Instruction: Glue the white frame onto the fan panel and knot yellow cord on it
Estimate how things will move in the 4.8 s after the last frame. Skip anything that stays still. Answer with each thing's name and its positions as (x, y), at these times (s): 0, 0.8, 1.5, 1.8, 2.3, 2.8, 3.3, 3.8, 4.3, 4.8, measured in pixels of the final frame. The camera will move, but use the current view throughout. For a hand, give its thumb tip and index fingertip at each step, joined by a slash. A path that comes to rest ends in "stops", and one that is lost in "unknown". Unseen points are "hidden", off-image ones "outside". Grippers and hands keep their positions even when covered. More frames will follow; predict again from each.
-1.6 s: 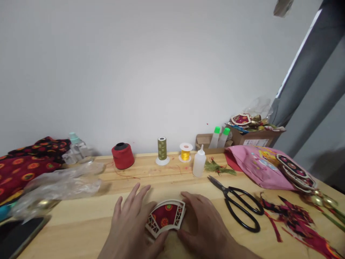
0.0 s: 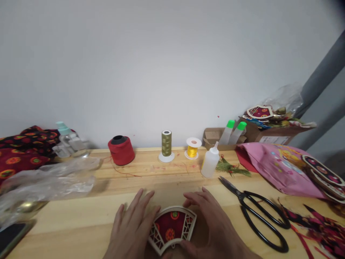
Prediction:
left hand: (162, 245)/(160, 210) (164, 241)/(159, 212) (163, 239)/(160, 213) stops
right hand: (185, 239)/(187, 198) (186, 240)/(187, 198) (185, 243)/(184, 198) (185, 242)/(184, 198) (184, 242)/(184, 198) (185, 243)/(183, 199) (184, 247)/(184, 198) (184, 250)/(184, 198) (186, 247)/(185, 200) (186, 245)/(184, 200)

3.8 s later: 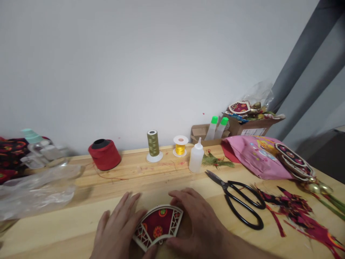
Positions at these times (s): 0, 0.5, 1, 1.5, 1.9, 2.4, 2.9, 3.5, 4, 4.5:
red fabric fan panel: (158, 225) (158, 226) (158, 225) (158, 226) (158, 227) (158, 227) (158, 227) (161, 226) (160, 230) (164, 230)
left hand: (151, 238)/(147, 212) (151, 239)/(146, 212) (151, 238)/(147, 214) (150, 237)/(147, 214) (149, 236)/(146, 214) (150, 238)/(147, 214) (150, 238)/(147, 214) (135, 229)/(141, 215) unknown
right hand: (170, 245)/(170, 196) (172, 243)/(171, 197) (172, 240)/(171, 198) (170, 243)/(169, 197) (169, 242)/(169, 197) (171, 243)/(169, 197) (171, 241)/(169, 199) (174, 255)/(182, 194) (182, 235)/(181, 216) (191, 224)/(184, 220)

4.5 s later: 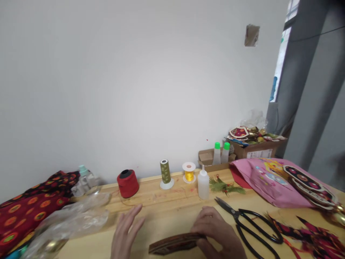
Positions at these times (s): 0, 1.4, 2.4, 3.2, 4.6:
white fan-shaped frame: (177, 242) (182, 237) (180, 241) (179, 242) (174, 232)
red fabric fan panel: (177, 244) (182, 237) (180, 241) (179, 242) (174, 232)
right hand: (197, 241)/(192, 237) (191, 227)/(189, 221) (185, 258)/(184, 224) (189, 257)/(184, 227) (190, 230)/(192, 242)

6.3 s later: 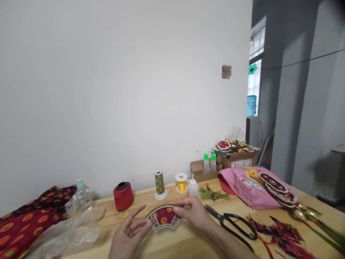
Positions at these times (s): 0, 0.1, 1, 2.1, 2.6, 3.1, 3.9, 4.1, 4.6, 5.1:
white fan-shaped frame: (164, 217) (165, 215) (170, 217) (170, 221) (171, 220) (172, 221) (169, 224) (168, 224) (167, 223) (165, 222)
red fabric fan panel: (164, 217) (165, 215) (170, 217) (170, 222) (171, 221) (172, 221) (169, 224) (168, 224) (167, 223) (165, 222)
left hand: (151, 221)/(146, 203) (153, 219)/(148, 202) (161, 209)/(154, 193) (167, 216)/(158, 196) (163, 213)/(153, 196) (164, 213)/(158, 196) (165, 213)/(163, 205) (163, 213)/(161, 205) (162, 212)/(158, 204) (160, 211)/(156, 201)
right hand: (175, 208)/(171, 205) (176, 206)/(172, 204) (176, 208)/(175, 206) (173, 216)/(170, 215) (175, 214)/(173, 211) stops

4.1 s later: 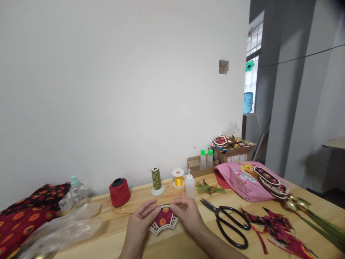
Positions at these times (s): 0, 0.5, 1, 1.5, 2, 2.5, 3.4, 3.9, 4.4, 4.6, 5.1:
white fan-shaped frame: (164, 219) (163, 218) (161, 217) (163, 218) (160, 216) (157, 212) (162, 213) (162, 211) (166, 202) (167, 204) (163, 207)
red fabric fan panel: (164, 219) (163, 218) (161, 217) (163, 218) (161, 216) (158, 212) (163, 214) (162, 211) (166, 203) (167, 204) (163, 207)
left hand: (159, 208)/(157, 200) (158, 208)/(155, 200) (156, 206)/(152, 197) (160, 208)/(154, 197) (159, 206)/(152, 195) (157, 206)/(150, 194) (161, 209)/(153, 193) (155, 204)/(141, 189) (133, 201)/(131, 199) (126, 201)/(130, 211) (158, 202)/(148, 192)
right hand: (171, 205)/(170, 206) (171, 204)/(169, 207) (171, 206)/(169, 206) (167, 217)/(165, 202) (164, 218)/(165, 201) (182, 196)/(185, 203) (172, 209)/(167, 206) (173, 208)/(168, 208) (179, 200)/(176, 197) (179, 200)/(176, 196) (173, 207)/(168, 206)

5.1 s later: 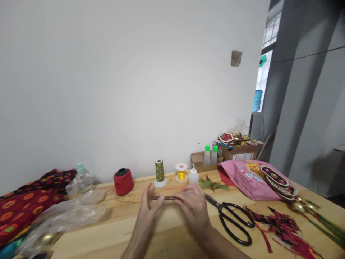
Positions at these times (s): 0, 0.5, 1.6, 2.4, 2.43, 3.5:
white fan-shaped frame: (166, 198) (167, 197) (171, 207) (174, 201) (174, 202) (170, 210)
red fabric fan panel: (166, 198) (167, 198) (171, 207) (174, 201) (174, 202) (170, 210)
left hand: (161, 193)/(151, 183) (131, 191)/(136, 197) (154, 195)/(156, 185) (141, 190)/(149, 204) (144, 190)/(152, 203) (164, 200)/(169, 196)

